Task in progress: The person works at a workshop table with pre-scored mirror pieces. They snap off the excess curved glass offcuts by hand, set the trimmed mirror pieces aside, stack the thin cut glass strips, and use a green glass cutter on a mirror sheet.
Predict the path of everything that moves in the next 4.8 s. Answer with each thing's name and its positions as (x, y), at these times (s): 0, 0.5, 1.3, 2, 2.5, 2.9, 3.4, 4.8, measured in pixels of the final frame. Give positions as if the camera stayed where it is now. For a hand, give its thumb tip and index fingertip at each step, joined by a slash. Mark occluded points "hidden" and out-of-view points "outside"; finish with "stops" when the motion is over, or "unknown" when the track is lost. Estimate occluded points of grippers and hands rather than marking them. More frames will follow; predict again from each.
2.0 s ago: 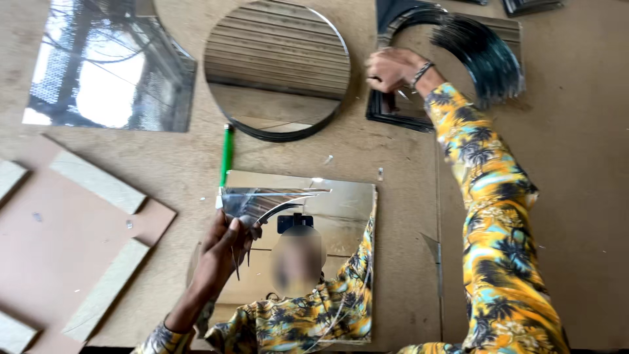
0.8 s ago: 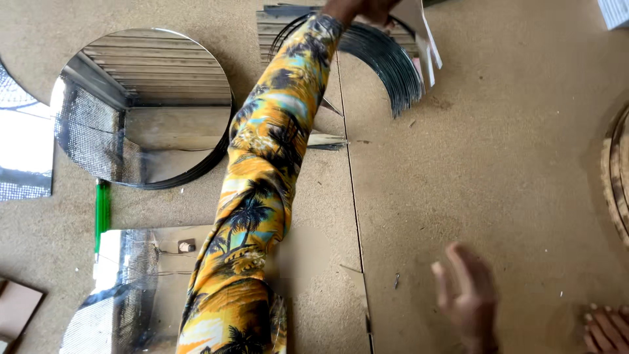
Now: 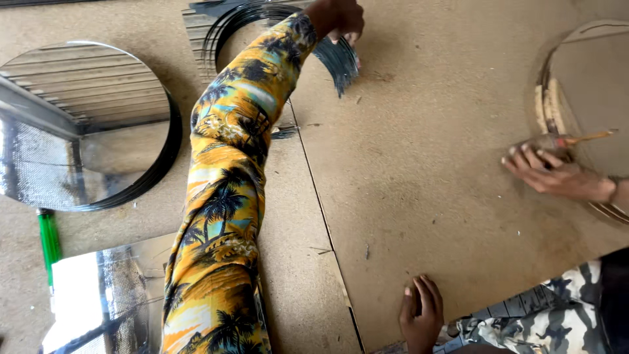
round mirror: (118, 334) (118, 334) (118, 334) (177, 287) (107, 281) (52, 129) (104, 104) (101, 91)
bunch of curved mirror offcuts: (344, 44) hidden hidden hidden hidden outside stops
left hand: (331, 43)/(366, 31) (369, 199)/(382, 166) (284, 353)/outside (198, 345)/(196, 322) (113, 331)/(114, 329) (79, 170)/(79, 156) outside (24, 104)/outside
right hand: (409, 291)/(417, 283) (479, 353)/(464, 305) outside (296, 342)/(278, 344) (220, 265)/(226, 246) (98, 113)/(126, 130) (151, 84)/(169, 56) (53, 67)/(73, 46)

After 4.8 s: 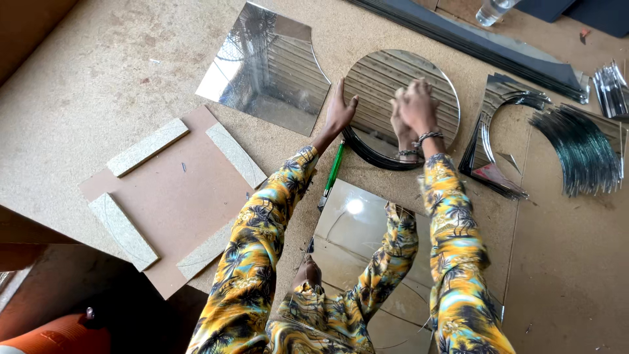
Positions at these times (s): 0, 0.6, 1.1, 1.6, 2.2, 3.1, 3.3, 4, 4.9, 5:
mirror with round scored cut: (369, 265) (369, 265) (369, 265) (369, 265) (372, 261) (352, 286) (352, 280) (361, 273) (373, 290) (373, 290)
curved mirror corner offcut: hidden hidden hidden hidden hidden hidden hidden (260, 271) (459, 247) (460, 258)
curved mirror corner offcut: hidden hidden hidden hidden hidden hidden hidden (414, 339) outside outside
left hand: (365, 87)/(341, 62) (351, 79)/(347, 60) (334, 77)/(344, 58) (361, 219)/(371, 188) (320, 302)/(344, 297) (287, 317)/(301, 318) (287, 308)/(300, 314) (272, 292)/(287, 285) (448, 266)/(436, 268) (452, 273)/(436, 277)
right hand: (402, 79)/(413, 71) (446, 101)/(448, 107) (456, 106)/(463, 88) (463, 217)/(454, 204) outside (361, 343)/(346, 346) (362, 344)/(350, 347) (378, 337)/(367, 339) outside outside

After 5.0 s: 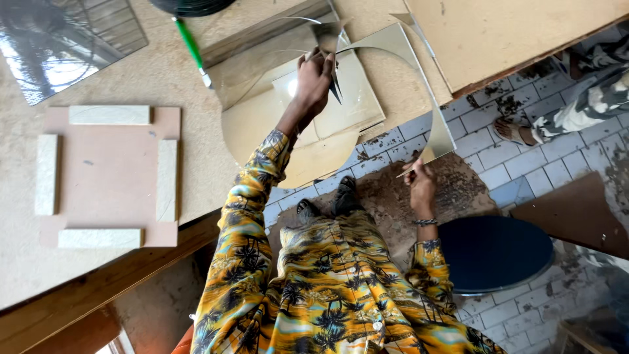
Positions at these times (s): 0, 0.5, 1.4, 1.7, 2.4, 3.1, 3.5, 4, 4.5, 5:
curved mirror corner offcut: (327, 37) (331, 54) (262, 44) outside (339, 39) (400, 67) (446, 83) (473, 118) (477, 82) (440, 41)
curved mirror corner offcut: (438, 140) (433, 165) (438, 12) outside (342, 37) (402, 66) (448, 83) (475, 118) (480, 81) (440, 41)
arched mirror offcut: (393, 39) (401, 64) (391, 54) (391, 54) (391, 54) (309, 93) (343, 79) (408, 86) (423, 62) (434, 44)
left hand: (331, 55)/(331, 72) (334, 72)/(340, 83) (266, 69)/(287, 75) (276, 16)/(285, 22) (326, 60)/(341, 76) (310, 115)/(285, 118) (338, 96)/(332, 82) (397, 96)/(394, 92) (406, 68)/(412, 63) (424, 51)/(432, 53)
right hand: (422, 158)/(409, 167) (413, 182)/(399, 190) (441, 46)/(443, 59) outside/(411, 6) (373, 43)/(357, 19) (403, 85)/(416, 62) (442, 99)/(462, 89) (465, 136)/(477, 129) (485, 91)/(506, 67) (454, 59)/(457, 27)

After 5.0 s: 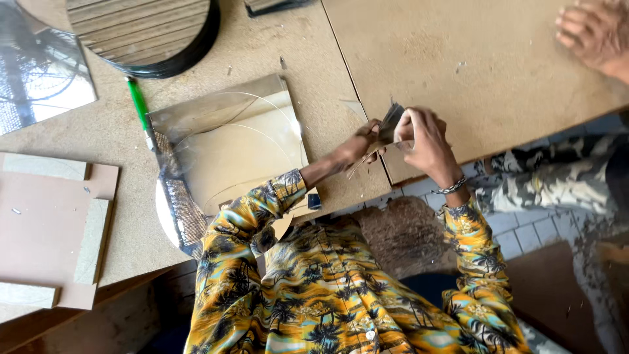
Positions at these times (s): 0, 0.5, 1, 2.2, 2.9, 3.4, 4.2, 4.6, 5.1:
mirror with round scored cut: (226, 187) (226, 187) (226, 187) (226, 187) (226, 187) (236, 200) (206, 106) outside outside
curved mirror corner offcut: (391, 123) (345, 5) outside outside hidden hidden outside stops
curved mirror corner offcut: (391, 123) (348, 8) outside outside hidden hidden hidden hidden hidden
arched mirror offcut: (388, 123) (347, 9) outside outside hidden hidden hidden hidden hidden
left hand: (377, 129)/(387, 129) (340, 37)/outside outside outside (279, 53)/(264, 16) (272, 237)/(235, 211) (182, 192)/(161, 169) (111, 40)/(112, 53) outside
right hand: (401, 144)/(404, 117) (356, 33)/outside outside outside outside (317, 191)/(326, 169) (295, 129)/(301, 130) outside outside

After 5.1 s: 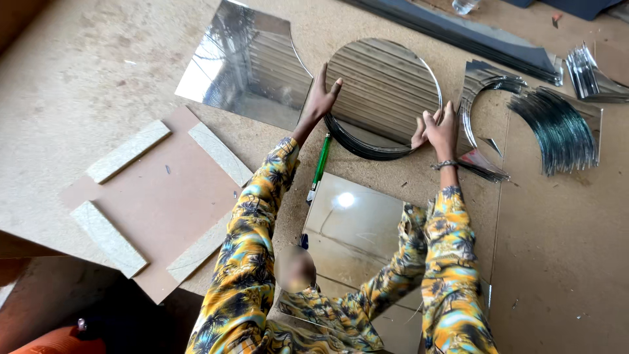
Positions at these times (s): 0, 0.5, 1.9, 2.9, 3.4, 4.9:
mirror with round scored cut: (383, 93) (384, 101) (383, 99) (382, 98) (387, 148) (387, 148)
left hand: (349, 72)/(325, 47) (332, 73)/(328, 55) (317, 74)/(331, 59) (317, 73)/(333, 60) unknown
right hand: (423, 102)/(445, 103) (433, 110)/(448, 90) (448, 115)/(450, 99) (441, 115)/(454, 88) (431, 261)/(444, 248) (504, 325)/(502, 322)

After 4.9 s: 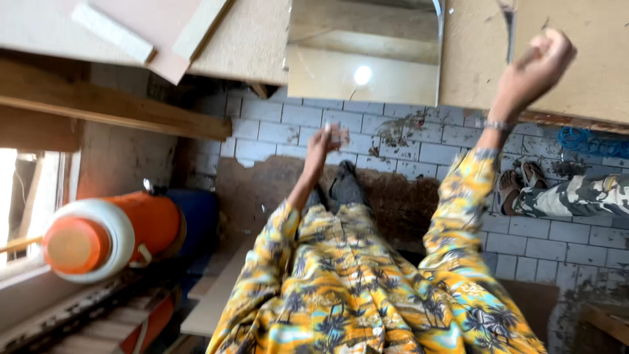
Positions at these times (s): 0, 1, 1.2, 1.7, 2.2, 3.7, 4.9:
mirror with round scored cut: (366, 39) (368, 34) (369, 31) (366, 35) (362, 25) stops
curved mirror corner offcut: hidden hidden hidden (304, 88) (290, 74) outside (428, 6)
curved mirror corner offcut: hidden hidden hidden (425, 99) (449, 90) (401, 18) (431, 4)
left hand: (329, 123)/(341, 122) (326, 82)/(343, 92) (328, 81)/(344, 90) (325, 92)/(340, 100) (311, 83)/(326, 87) outside/(379, 26) outside
right hand: (527, 44)/(524, 40) (394, 88)/(381, 100) (394, 88)/(382, 99) (400, 102)/(391, 108) (410, 107)/(400, 115) (411, 15)/outside (434, 13)/(451, 1)

